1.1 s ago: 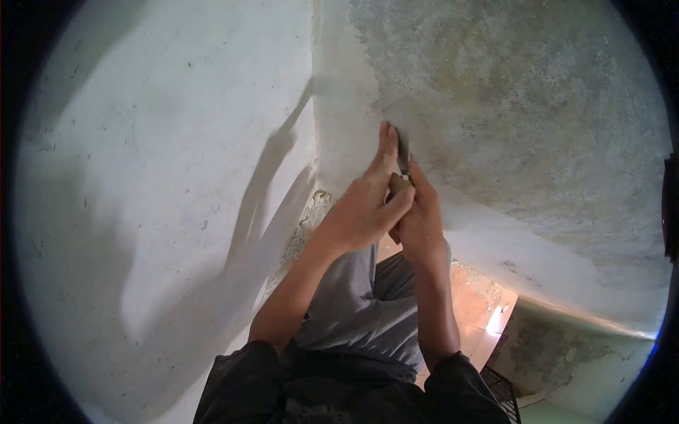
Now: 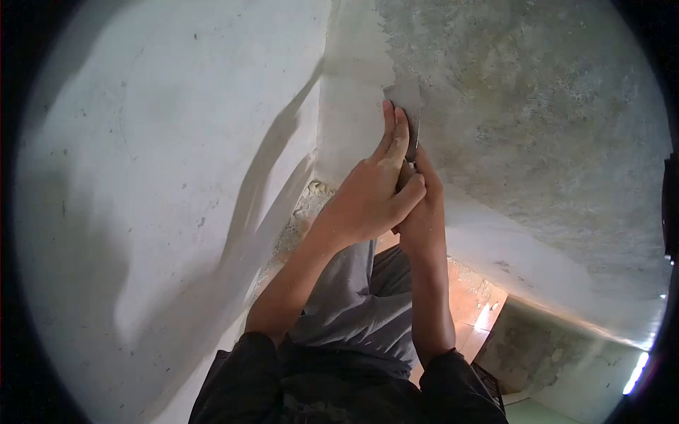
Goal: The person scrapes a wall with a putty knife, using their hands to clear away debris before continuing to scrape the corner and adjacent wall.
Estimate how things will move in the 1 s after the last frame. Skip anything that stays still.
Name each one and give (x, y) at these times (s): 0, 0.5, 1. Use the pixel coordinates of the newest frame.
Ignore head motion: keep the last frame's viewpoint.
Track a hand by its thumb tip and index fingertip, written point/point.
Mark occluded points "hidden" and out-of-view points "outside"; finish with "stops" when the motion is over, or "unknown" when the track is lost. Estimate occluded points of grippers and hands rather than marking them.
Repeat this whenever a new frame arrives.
left hand: (412, 174)/(393, 113) (425, 178)/(406, 111) (425, 162)/(398, 100)
right hand: (399, 172)/(404, 135) (415, 164)/(408, 133) (409, 153)/(400, 126)

